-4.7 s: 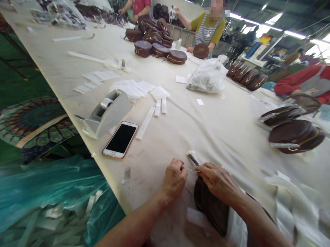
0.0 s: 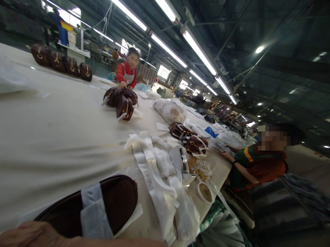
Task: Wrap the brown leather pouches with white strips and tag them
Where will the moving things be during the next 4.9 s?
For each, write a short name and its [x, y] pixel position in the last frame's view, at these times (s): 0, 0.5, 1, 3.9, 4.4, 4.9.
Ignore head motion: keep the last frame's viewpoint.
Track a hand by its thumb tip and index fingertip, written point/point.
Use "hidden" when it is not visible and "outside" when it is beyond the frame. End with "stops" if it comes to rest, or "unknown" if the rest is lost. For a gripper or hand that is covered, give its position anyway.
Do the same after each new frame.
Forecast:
brown oval leather pouch: [124, 108] [124, 108] [124, 108] [124, 108] [123, 108] [96, 140]

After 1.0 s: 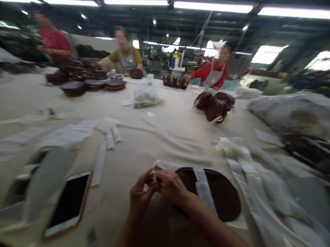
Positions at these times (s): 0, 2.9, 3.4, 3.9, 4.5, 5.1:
brown oval leather pouch: [216, 110] [216, 110] [214, 110] [200, 135] [207, 204] [218, 219]
left hand: [156, 184]/[149, 171] [192, 163]/[196, 161] [195, 153]/[194, 153] unknown
right hand: [154, 186]/[153, 185] [230, 123]/[230, 123] [213, 111]/[219, 106] [210, 134]/[209, 133] [228, 215]/[225, 200] [227, 209]/[222, 197]

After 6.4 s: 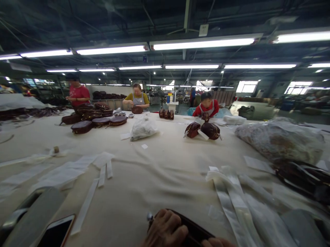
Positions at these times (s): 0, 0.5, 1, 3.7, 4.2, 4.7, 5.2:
brown oval leather pouch: [190, 231] [192, 242] [190, 246] [141, 218] [141, 218] [161, 238] outside
short white strip: [109, 168] [109, 168] [109, 168] [107, 168] [129, 170] [131, 173] [189, 227]
short white strip: [102, 174] [102, 174] [102, 174] [99, 172] [116, 177] [117, 182] [117, 182]
left hand: [188, 241]/[183, 232] [180, 230]/[173, 228] [179, 238]/[177, 217] [112, 176]/[106, 171] [126, 191]/[124, 184] [138, 176]/[135, 173] [151, 227]/[166, 217]

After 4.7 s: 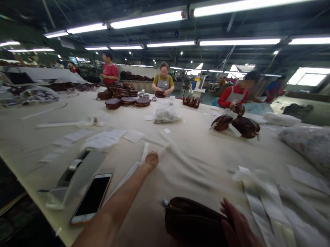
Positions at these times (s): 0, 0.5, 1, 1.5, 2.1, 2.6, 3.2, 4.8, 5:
brown oval leather pouch: [195, 223] [217, 242] [218, 240] [214, 238] [219, 240] [219, 239] [216, 239] [212, 219] [213, 219]
short white strip: [156, 152] [229, 226] [220, 220] [216, 218] [221, 224] [221, 224] [220, 220] [228, 213] [229, 210]
left hand: [163, 157]/[160, 154] [183, 209]/[199, 205] [187, 217]/[204, 209] [185, 215]/[200, 206] [217, 235]/[215, 211] [217, 235]/[215, 211] [212, 230]/[215, 212] [212, 210]/[211, 199] [213, 209]/[212, 199]
right hand: [224, 222]/[224, 201] [266, 229]/[264, 211] [240, 233]/[237, 226] [236, 232]/[231, 231] [242, 238]/[236, 235] [251, 244]/[250, 244] [233, 241]/[229, 216] unknown

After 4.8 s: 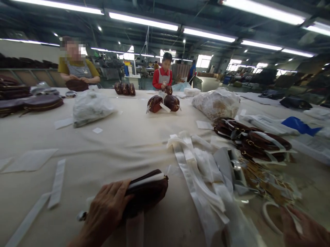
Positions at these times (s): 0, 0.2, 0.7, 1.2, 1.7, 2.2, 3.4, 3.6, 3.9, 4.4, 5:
brown oval leather pouch: [138, 196] [137, 195] [134, 196] [134, 200] [120, 204] [130, 202] [131, 195] [131, 194] [133, 205] [144, 209] [145, 208]
short white strip: [143, 183] [143, 181] [141, 181] [140, 184] [135, 185] hidden hidden [136, 158] hidden hidden hidden
wide white wrapping strip: [204, 167] [204, 167] [193, 161] [147, 156] [106, 208] [128, 197] [112, 193] [109, 193] [122, 189] [134, 187] [140, 180]
left hand: [129, 191]/[131, 180] [128, 190]/[131, 180] [127, 191]/[130, 180] [130, 192]/[131, 184] [117, 196]/[108, 176] [123, 197]/[129, 178] unknown
right hand: [276, 208]/[274, 209] [221, 174]/[223, 179] [190, 152]/[193, 157] [159, 154]/[155, 151] [131, 175]/[123, 178] [129, 173]/[131, 178] unknown

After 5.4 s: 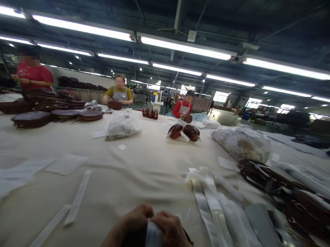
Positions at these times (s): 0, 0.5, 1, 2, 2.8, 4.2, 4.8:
brown oval leather pouch: [155, 237] outside outside outside outside outside outside
wide white wrapping strip: [153, 232] [156, 240] [153, 245] outside outside outside [156, 244]
left hand: [153, 225]/[150, 226] [147, 229]/[151, 222] [139, 233]/[144, 223] outside outside outside outside
right hand: [154, 232]/[145, 227] outside/[144, 242] outside/[145, 244] outside outside outside outside

